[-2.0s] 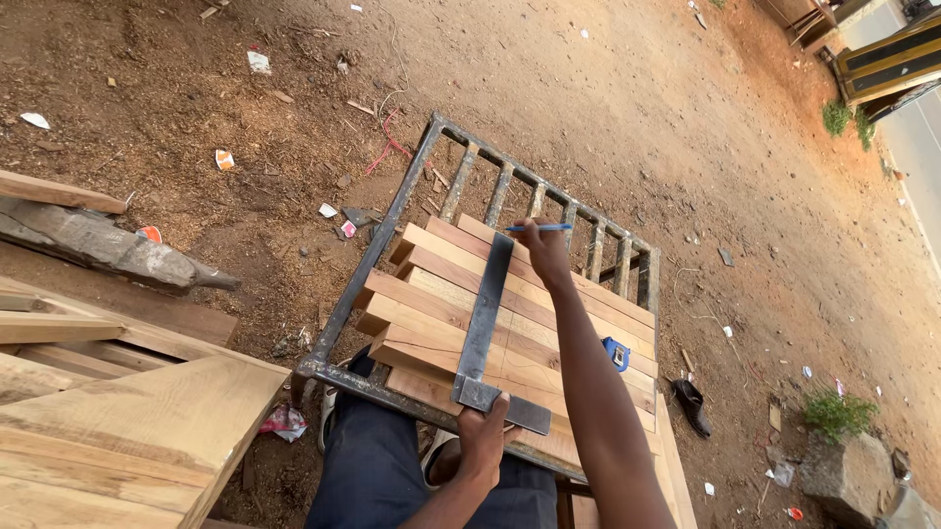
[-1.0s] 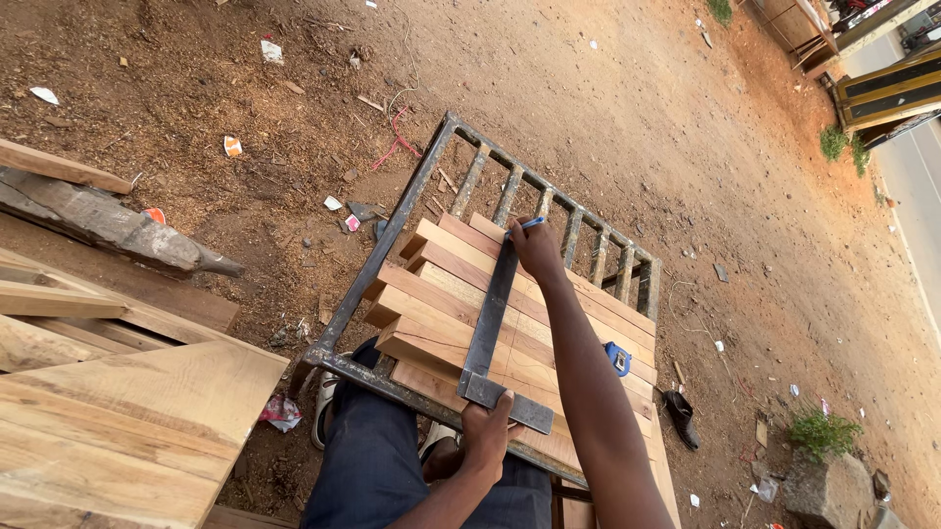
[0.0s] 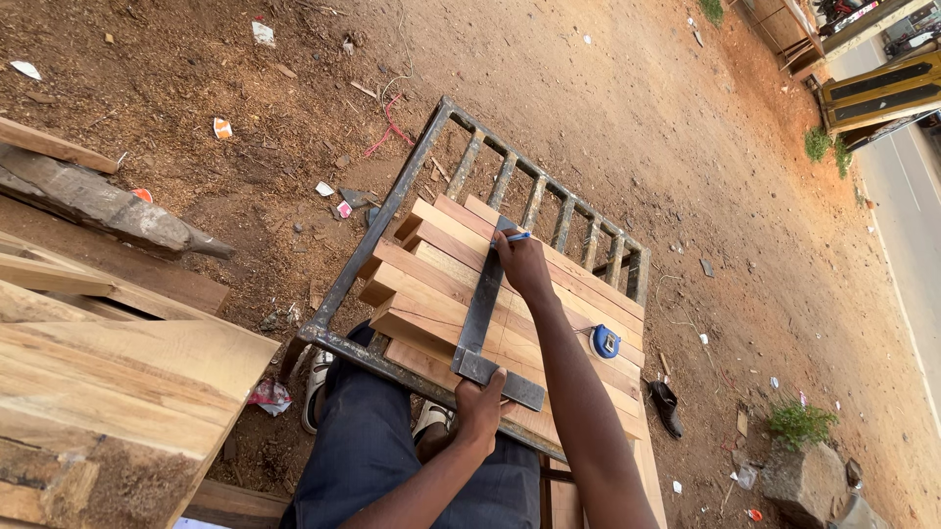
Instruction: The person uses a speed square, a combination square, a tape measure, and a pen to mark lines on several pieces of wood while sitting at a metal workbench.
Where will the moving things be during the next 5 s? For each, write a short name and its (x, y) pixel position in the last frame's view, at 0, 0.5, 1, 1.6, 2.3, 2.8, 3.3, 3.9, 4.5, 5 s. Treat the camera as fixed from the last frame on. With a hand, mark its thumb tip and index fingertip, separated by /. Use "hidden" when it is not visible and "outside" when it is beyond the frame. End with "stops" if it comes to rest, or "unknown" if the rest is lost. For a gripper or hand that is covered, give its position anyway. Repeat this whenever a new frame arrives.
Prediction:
steel L-shaped try square: (478, 313) (480, 313) (484, 318) (480, 313) (487, 305) (486, 308) (482, 320) (388, 248) (275, 314) (289, 340)
blue ballpoint pen: (515, 238) (508, 257) (507, 281) (498, 307) (482, 350) (478, 367) (562, 356) (649, 480) (623, 358) (586, 378)
blue tape measure: (604, 342) (604, 342) (604, 342) (604, 342) (604, 342) (604, 342) (604, 342) (604, 342) (600, 346) (560, 370)
left hand: (502, 372)/(507, 379) (504, 372)/(507, 386) (507, 376)/(508, 393) (507, 378)/(509, 386) (502, 381)/(503, 385) (491, 374)/(503, 364) (508, 379)/(511, 377) (370, 330)/(375, 334) (247, 414)/(256, 409) (188, 446)/(213, 439)
right hand: (499, 233)/(499, 242) (492, 251)/(494, 256) (489, 275)/(492, 277) (479, 296)/(481, 295) (464, 336)/(466, 330) (459, 354)/(460, 350) (545, 335)/(532, 325) (645, 461)/(644, 446) (596, 349)/(625, 333) (547, 386)/(578, 355)

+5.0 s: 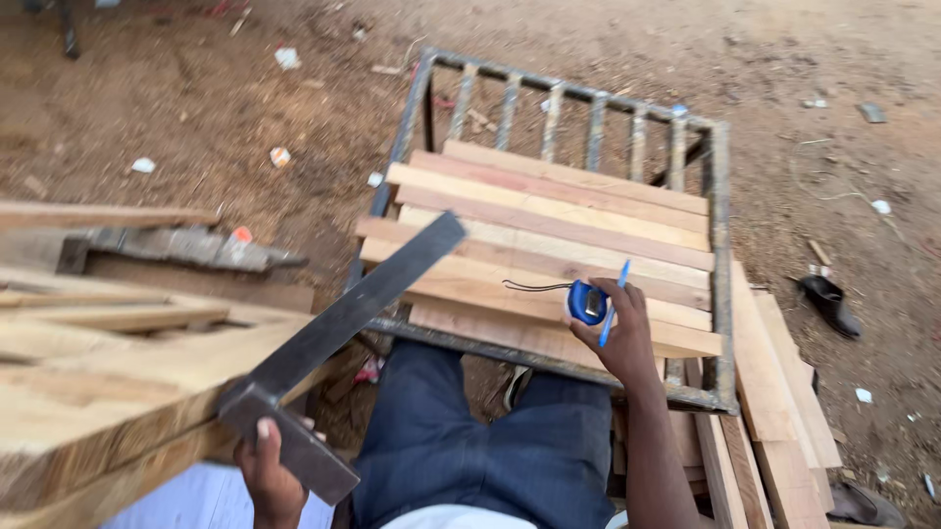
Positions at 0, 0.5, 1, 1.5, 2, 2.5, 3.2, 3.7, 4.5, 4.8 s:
steel L-shaped try square: (326, 331) (326, 312) (455, 137) (454, 156) (463, 162) (466, 160) stops
blue ballpoint pen: (613, 304) (650, 268) (650, 277) (634, 313) (624, 321) (637, 295) (633, 273) (641, 269) (656, 262) (609, 248)
blue tape measure: (588, 303) (628, 261) (610, 233) (610, 233) (610, 233) (610, 233) (610, 233) (610, 233) (610, 233) (599, 231)
left hand: (263, 424)/(289, 417) (279, 401)/(304, 396) (465, 197)/(463, 213) (466, 197)/(468, 212) (473, 201)/(474, 217) stops
right hand: (573, 321)/(598, 283) (603, 268)/(638, 246) (652, 266)/(639, 246) (603, 314)/(604, 311) (597, 321)/(597, 316) (607, 299)/(608, 296) (604, 274)/(606, 274) (610, 267)/(611, 267) (625, 243)/(623, 237) (578, 241)/(605, 226)

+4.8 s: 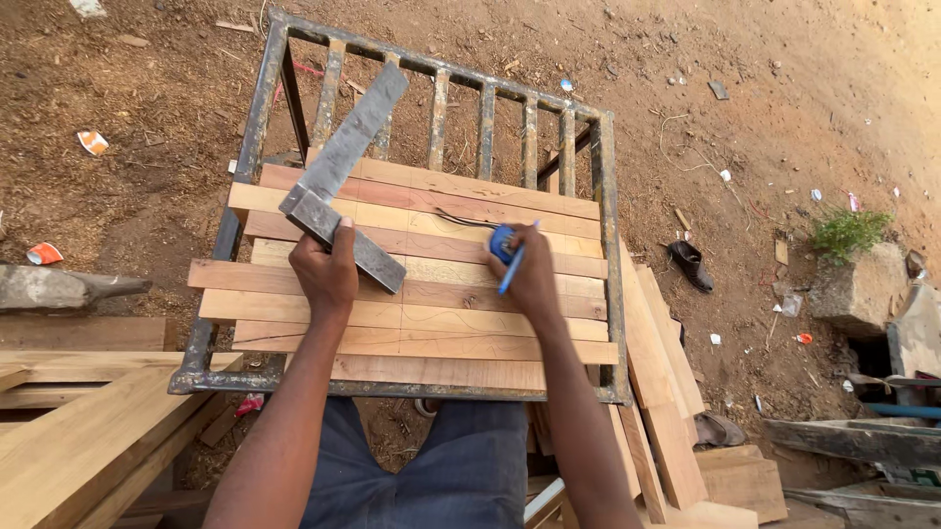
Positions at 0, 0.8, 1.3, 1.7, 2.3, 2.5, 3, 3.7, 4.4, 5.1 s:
steel L-shaped try square: (334, 162) (294, 153) (297, 146) (301, 142) (301, 142) (306, 142) (305, 143) (304, 149) (311, 150) (327, 141)
blue ballpoint pen: (516, 262) (546, 254) (549, 251) (546, 230) (547, 230) (557, 217) (551, 208) (550, 186) (572, 193) (582, 439)
blue tape measure: (504, 242) (399, 239) stops
left hand: (344, 220)/(348, 239) (312, 219)/(326, 232) (314, 217)/(327, 230) (315, 214)/(329, 226) (315, 215)/(329, 225) (318, 212)/(331, 227) (316, 213)/(329, 223) (318, 215)/(332, 227) (323, 217)/(334, 227) (339, 212)/(349, 216)
right hand: (481, 254)/(510, 235) (513, 251)/(518, 246) (517, 249)/(518, 249) (514, 228)/(515, 227) (515, 228)/(517, 228) (522, 212)/(523, 212) (520, 206)/(521, 205) (520, 186)/(521, 184) (543, 183)/(543, 181) (577, 401)/(569, 377)

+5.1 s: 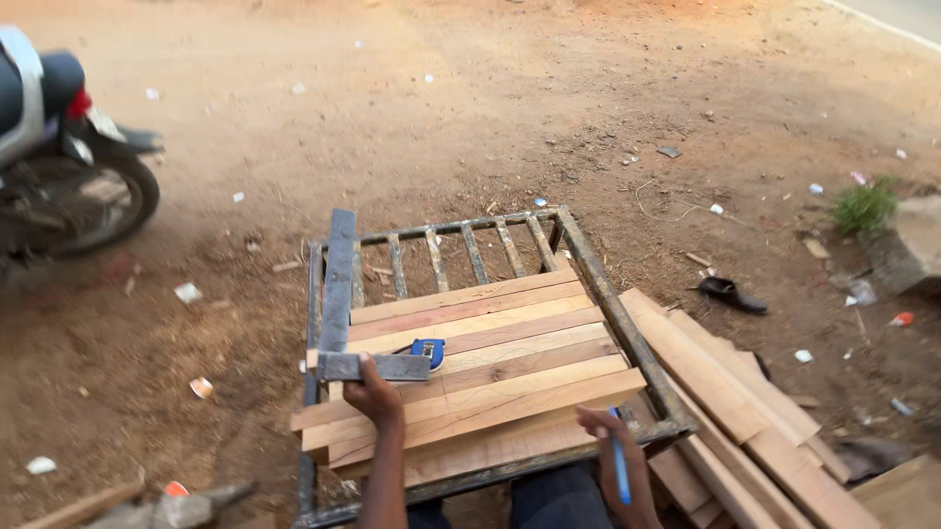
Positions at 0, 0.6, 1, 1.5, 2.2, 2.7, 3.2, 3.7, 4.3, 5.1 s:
steel L-shaped try square: (337, 312) (556, 371) (669, 389) (578, 386) (341, 484) outside outside outside outside outside
blue ballpoint pen: (619, 457) (603, 496) (683, 512) (631, 498) outside outside outside outside outside outside
blue tape measure: (426, 353) (426, 353) (407, 360) (377, 393) outside outside outside outside stops
left hand: (360, 357)/(369, 358) (495, 444)/(504, 427) (417, 384)/(393, 342) (399, 403)/(363, 378) outside outside outside outside outside outside
right hand: (598, 424)/(584, 409) (576, 490)/(592, 446) (652, 496)/(682, 466) (603, 501)/(618, 460) outside/(448, 522) outside outside outside outside outside

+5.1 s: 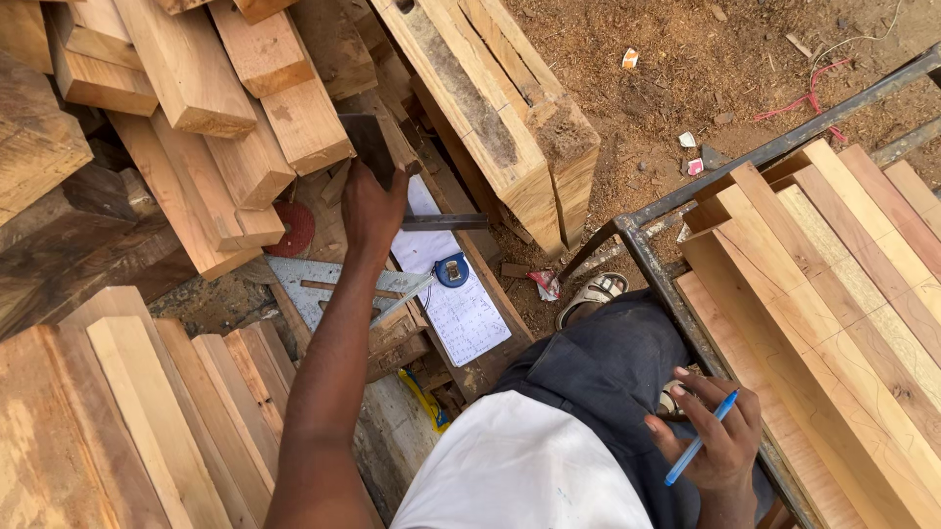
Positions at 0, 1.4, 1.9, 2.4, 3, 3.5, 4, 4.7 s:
steel L-shaped try square: (385, 176) (373, 208) (379, 200) (381, 203) (405, 211) (419, 204) (425, 179) (422, 203)
blue ballpoint pen: (701, 438) (696, 437) (696, 436) (696, 432) (699, 431) (700, 429) (705, 424) (713, 420)
blue tape measure: (451, 270) hidden hidden hidden (479, 292) (463, 262) (416, 254) hidden
left hand: (406, 176)/(371, 168) (458, 318)/(462, 304) (444, 301)/(454, 278) (460, 323)/(455, 293) (505, 290)/(477, 284) (486, 263)/(463, 242) (433, 259)/(422, 234) (394, 243)/(396, 237)
right hand: (640, 414)/(675, 393) (635, 415)/(671, 386) (639, 412)/(672, 391) (638, 409)/(669, 386) (639, 408)/(672, 386) (641, 406)/(675, 385) (647, 400)/(680, 382) (654, 397)/(686, 378)

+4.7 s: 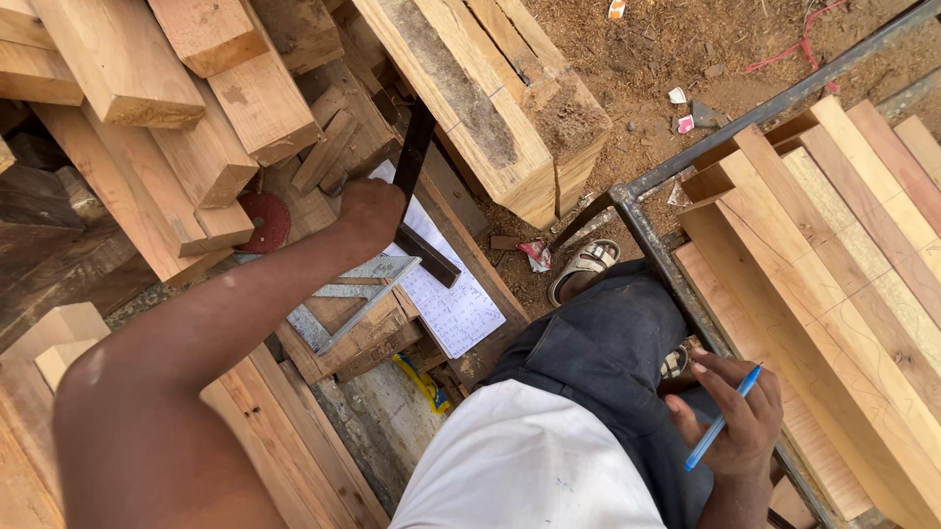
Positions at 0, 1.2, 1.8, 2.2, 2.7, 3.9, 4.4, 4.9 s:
steel L-shaped try square: (407, 179) hidden (455, 66) stops
blue ballpoint pen: (723, 417) (719, 275) (731, 230) (801, 283) (799, 272) (835, 333) (869, 395) (937, 400)
left hand: (379, 221)/(381, 214) (542, 305)/(540, 289) (525, 309)/(519, 307) (527, 310)/(521, 308) (533, 312)/(525, 311) (545, 331)/(534, 329) (609, 353)/(597, 339) (479, 290)/(477, 289)
right hand: (661, 392)/(696, 372) (664, 260)/(689, 239) (689, 220)/(705, 200) (769, 258)/(824, 254) (775, 243)/(810, 243) (799, 317)/(840, 310) (896, 386)/(881, 349) (921, 373)/(935, 356)

